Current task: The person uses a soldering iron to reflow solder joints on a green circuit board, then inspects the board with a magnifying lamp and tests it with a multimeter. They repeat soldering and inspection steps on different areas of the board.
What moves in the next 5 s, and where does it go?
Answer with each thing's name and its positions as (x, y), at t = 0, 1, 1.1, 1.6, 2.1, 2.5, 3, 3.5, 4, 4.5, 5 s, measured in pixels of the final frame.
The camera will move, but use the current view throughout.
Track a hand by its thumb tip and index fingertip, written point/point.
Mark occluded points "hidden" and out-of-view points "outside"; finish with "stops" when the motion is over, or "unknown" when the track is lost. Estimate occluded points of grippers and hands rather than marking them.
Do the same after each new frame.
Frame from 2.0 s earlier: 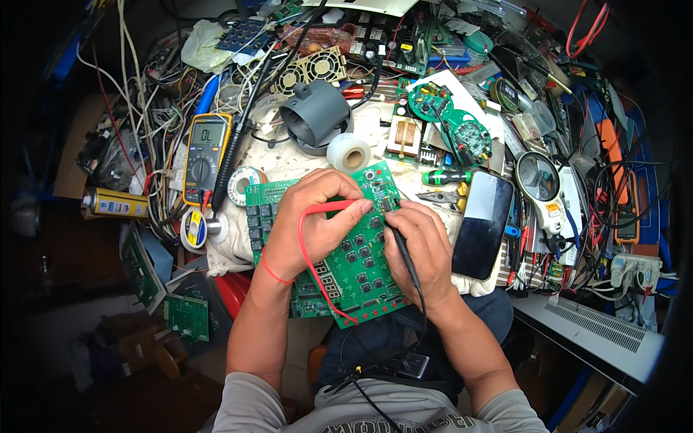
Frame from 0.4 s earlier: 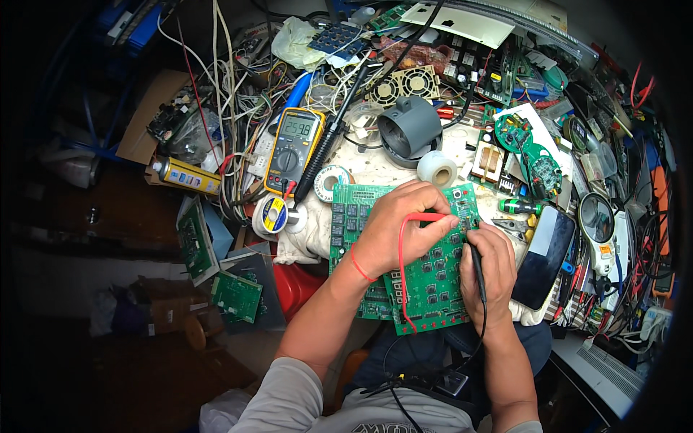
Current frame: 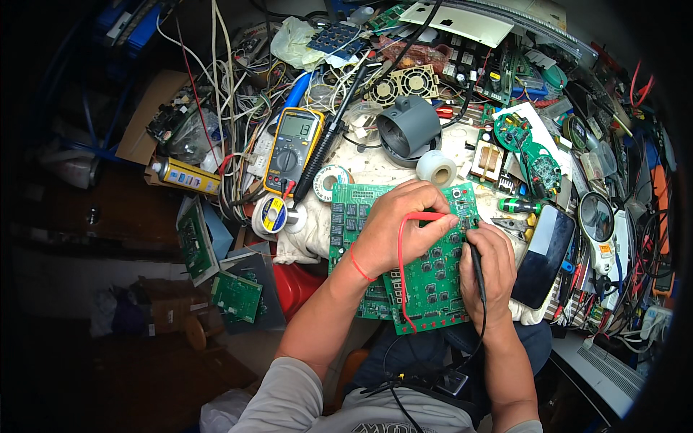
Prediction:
red multimeter probe: (413, 255) (350, 357) (332, 386) (358, 363) (350, 356) (174, 249) (302, 105) (312, 116) (313, 122) stops
black multimeter probe: (476, 265) (397, 393) (396, 382) (393, 335) hidden hidden hidden hidden hidden hidden hidden
right hand: (467, 246)/(473, 233) (377, 363)/(369, 335) (354, 382)/(335, 358) (379, 365)/(377, 344) (377, 358)/(370, 339) (443, 351)/(454, 328) (463, 356)/(478, 328) (495, 346)/(517, 312) (630, 134)/(622, 131) (636, 120)/(627, 120) unknown

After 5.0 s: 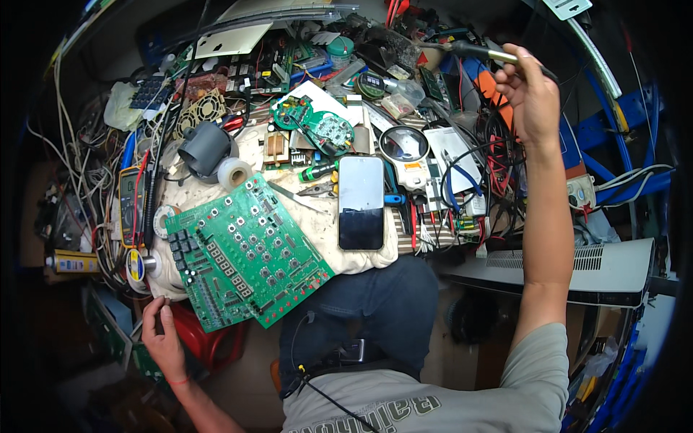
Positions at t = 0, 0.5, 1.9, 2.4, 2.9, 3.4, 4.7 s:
soldering iron: (472, 51) (442, 203) (380, 243) (387, 257) (235, 346) (280, 321) (317, 170)
thin piece of solder wire: hidden hidden hidden hidden (255, 382) (245, 349) (254, 201)
left hand: (163, 308)/(161, 299) (172, 305)/(173, 299) (262, 346)/(268, 351) (263, 363)/(270, 368) (224, 384)/(250, 383) (173, 356)/(191, 350) (236, 206)/(230, 201)
right hand: (523, 53)/(503, 47) (513, 200)/(491, 192) (461, 232)/(435, 224) (467, 247)/(439, 235) (277, 385)/(255, 377) (317, 354)/(297, 350) (348, 146)/(332, 155)

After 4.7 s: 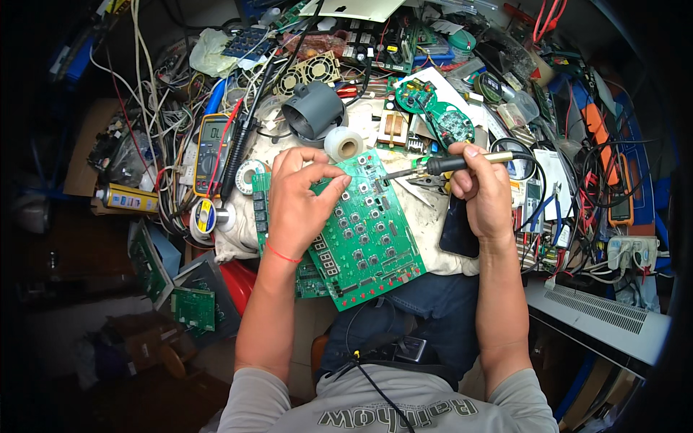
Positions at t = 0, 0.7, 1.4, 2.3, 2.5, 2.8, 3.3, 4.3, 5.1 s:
soldering iron: (446, 165) (554, 162) (476, 151) (433, 170) stops
left hand: (341, 178)/(335, 172) (341, 183)/(338, 177) (349, 179)/(343, 175) (351, 182)/(347, 181) stops
right hand: (472, 147)/(452, 151) (573, 166)/(558, 157) (498, 133)/(477, 134) (441, 158)/(432, 160) (440, 158)/(432, 160) (440, 159)/(432, 161) (440, 160)/(432, 161) stops

